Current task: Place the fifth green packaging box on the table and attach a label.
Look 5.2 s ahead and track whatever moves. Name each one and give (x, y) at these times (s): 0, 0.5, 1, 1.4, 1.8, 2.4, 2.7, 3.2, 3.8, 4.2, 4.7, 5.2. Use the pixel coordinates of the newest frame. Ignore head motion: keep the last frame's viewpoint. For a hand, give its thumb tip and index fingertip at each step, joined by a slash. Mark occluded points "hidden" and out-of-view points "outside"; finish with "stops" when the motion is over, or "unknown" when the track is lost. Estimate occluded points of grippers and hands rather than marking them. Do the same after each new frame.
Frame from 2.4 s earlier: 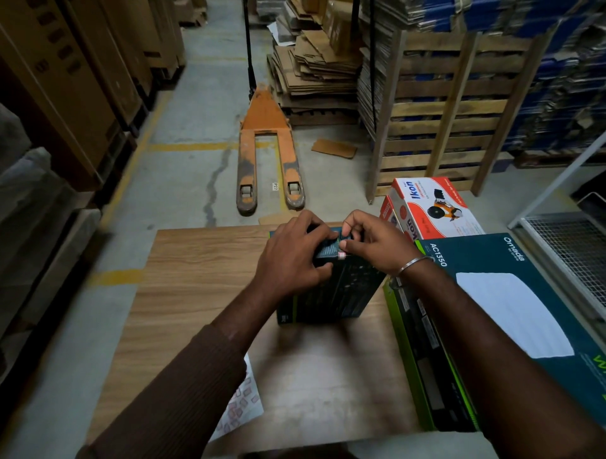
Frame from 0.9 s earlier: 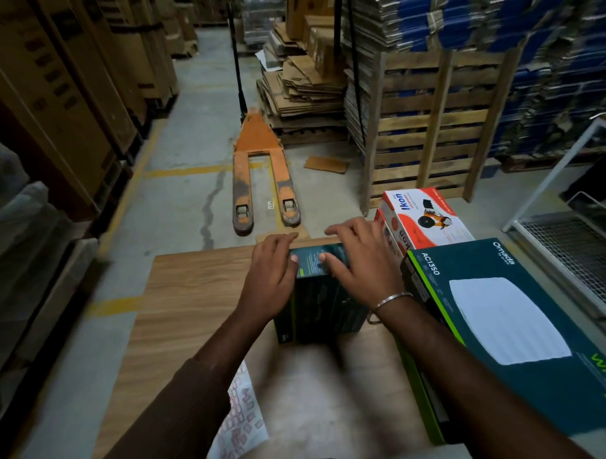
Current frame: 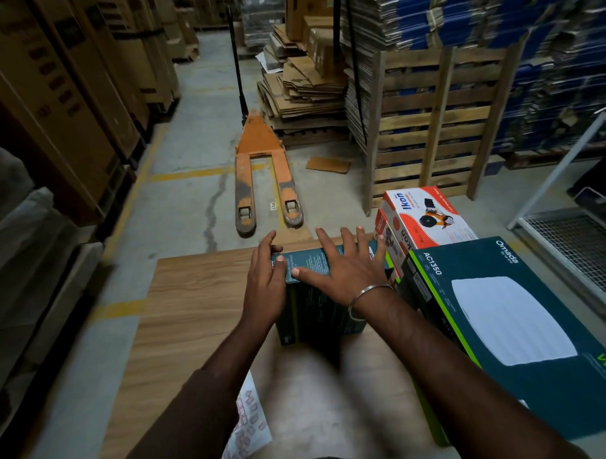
green Omada packaging box: (322, 303) (322, 304) (323, 298) (322, 297) (323, 300) (327, 298) (332, 297) (309, 299) (304, 301) (297, 305) (311, 311) (290, 314)
left hand: (280, 256)/(276, 230) (280, 256)/(276, 232) (280, 256)/(277, 232) (281, 256)/(278, 232) (281, 255)/(278, 233) (281, 258)/(277, 235) (301, 250)/(293, 228) (391, 279)/(401, 248) (304, 288)/(305, 259) (240, 311)/(243, 279) (269, 316)/(269, 270) (377, 322)/(389, 293)
right hand: (297, 269)/(320, 226) (300, 265)/(322, 226) (333, 264)/(334, 229) (326, 275)/(333, 234) (323, 267)/(334, 235) (388, 248)/(375, 241) (389, 258)/(374, 263) (364, 334)/(362, 307) (367, 295)/(363, 299) (358, 298)/(369, 290) (364, 307)/(376, 292) (371, 359)/(374, 328)

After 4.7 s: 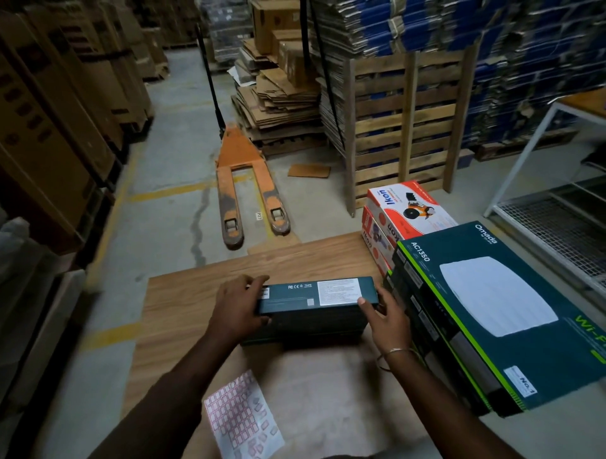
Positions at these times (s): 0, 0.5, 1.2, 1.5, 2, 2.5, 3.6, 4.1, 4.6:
green Omada packaging box: (311, 310) (289, 317) (323, 281) (320, 290) (323, 293) (329, 286) stops
sheet of red and white labels: (242, 416) (242, 416) (242, 416) (242, 416) (242, 416) (242, 416) outside outside outside
left hand: (271, 318)/(266, 274) (375, 311)/(383, 284) (307, 273)/(291, 244) (293, 292)/(273, 269) (281, 310)/(263, 269) (204, 445)/(193, 424) outside outside outside/(223, 454)
right hand: (361, 299)/(371, 283) (372, 349)/(372, 320) (383, 247)/(385, 234) (367, 262)/(374, 240) (353, 313)/(374, 285) (280, 443)/(275, 426) outside outside outside

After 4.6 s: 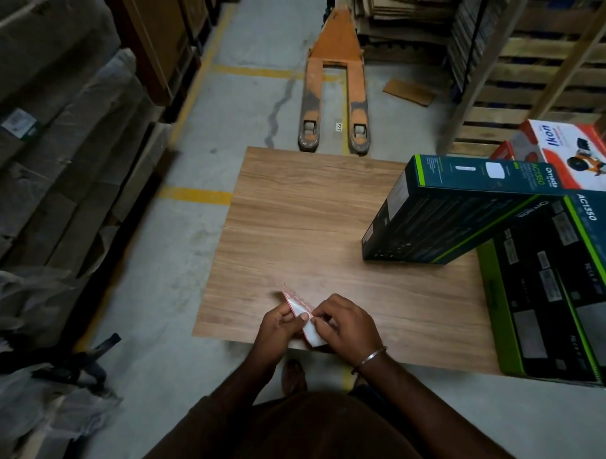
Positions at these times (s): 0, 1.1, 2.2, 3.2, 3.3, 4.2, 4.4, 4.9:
sheet of red and white labels: (303, 316) (301, 317) (307, 319) (312, 320) (311, 319) (313, 320) stops
left hand: (305, 317)/(309, 312) (304, 319)/(297, 311) (308, 319)/(301, 300) (309, 327)/(303, 298) stops

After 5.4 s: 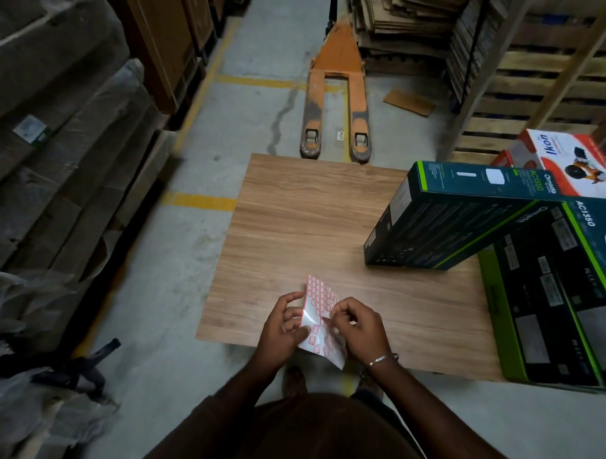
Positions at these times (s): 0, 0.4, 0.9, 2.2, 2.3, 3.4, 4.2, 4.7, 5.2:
green Omada packaging box: (453, 215) (453, 215) (453, 215) (468, 221) (468, 220) (463, 219) stops
sheet of red and white labels: (321, 320) (323, 307) (344, 306) (405, 305) stops
small red and white label: (326, 321) (351, 311) (375, 305) (509, 248) (510, 243) (522, 238) (522, 202) (505, 198) (503, 193)
left hand: (305, 331)/(303, 298) (310, 324)/(301, 299) (338, 289)/(339, 264) (480, 205)/(479, 161) stops
right hand: (335, 314)/(334, 319) (358, 310)/(353, 311) (381, 305)/(376, 303) (505, 252)/(511, 249) (513, 248)/(512, 245) (527, 239)/(533, 235) (523, 204)/(529, 195) (510, 197)/(505, 196) (509, 194)/(504, 192)

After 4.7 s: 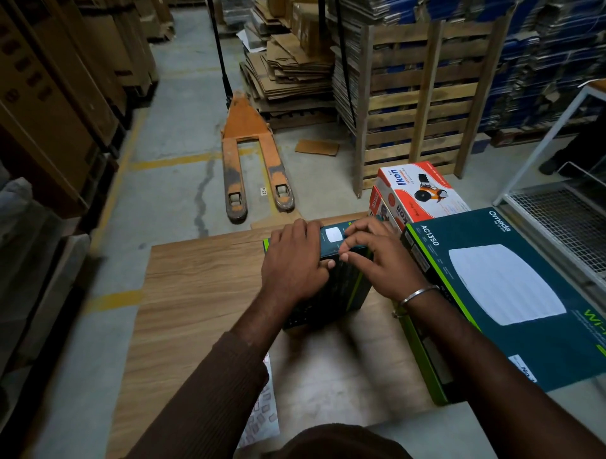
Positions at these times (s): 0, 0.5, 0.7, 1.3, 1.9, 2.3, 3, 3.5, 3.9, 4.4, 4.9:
left hand: (333, 259)/(317, 224) (332, 258)/(317, 224) (332, 258)/(317, 224) (332, 258)/(317, 223) (332, 257)/(317, 222) (332, 258)/(317, 224) (332, 257)/(317, 223) (330, 255)/(316, 221) (329, 249)/(314, 218) (327, 242)/(313, 211) (326, 236)/(311, 207)
right hand: (345, 252)/(342, 252) (344, 249)/(341, 248) (343, 249)/(341, 248) (343, 253)/(341, 247) (341, 249)/(342, 232) (339, 248)/(344, 230) (336, 235)/(342, 214) (330, 235)/(340, 213) (331, 241)/(333, 212) (329, 229)/(332, 208) (325, 218)/(330, 206)

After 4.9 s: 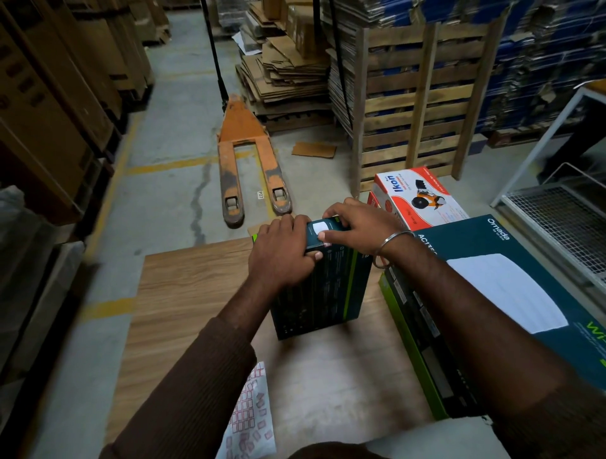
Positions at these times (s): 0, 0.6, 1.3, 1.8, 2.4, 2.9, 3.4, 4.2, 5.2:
green Omada packaging box: (318, 276) (316, 271) (320, 276) (295, 265) (280, 276) (296, 298) (303, 315) (312, 322) (309, 325)
sheet of red and white labels: (250, 415) (250, 415) (250, 415) (250, 415) (250, 415) (250, 415) (250, 415) (249, 410) (218, 420)
left hand: (321, 248)/(305, 218) (318, 241)/(302, 213) (319, 248)/(305, 218) (268, 239)/(257, 217) (207, 297)/(204, 279) (235, 339)/(232, 302) (234, 308)/(235, 305) (251, 400)/(244, 381) (287, 392)/(283, 387)
right hand: (320, 230)/(325, 217) (316, 235)/(321, 210) (321, 233)/(323, 212) (377, 262)/(377, 243) (363, 243)/(357, 244) (362, 260)/(373, 266) (363, 311)/(370, 287) (348, 351)/(342, 323) (331, 306)/(337, 279)

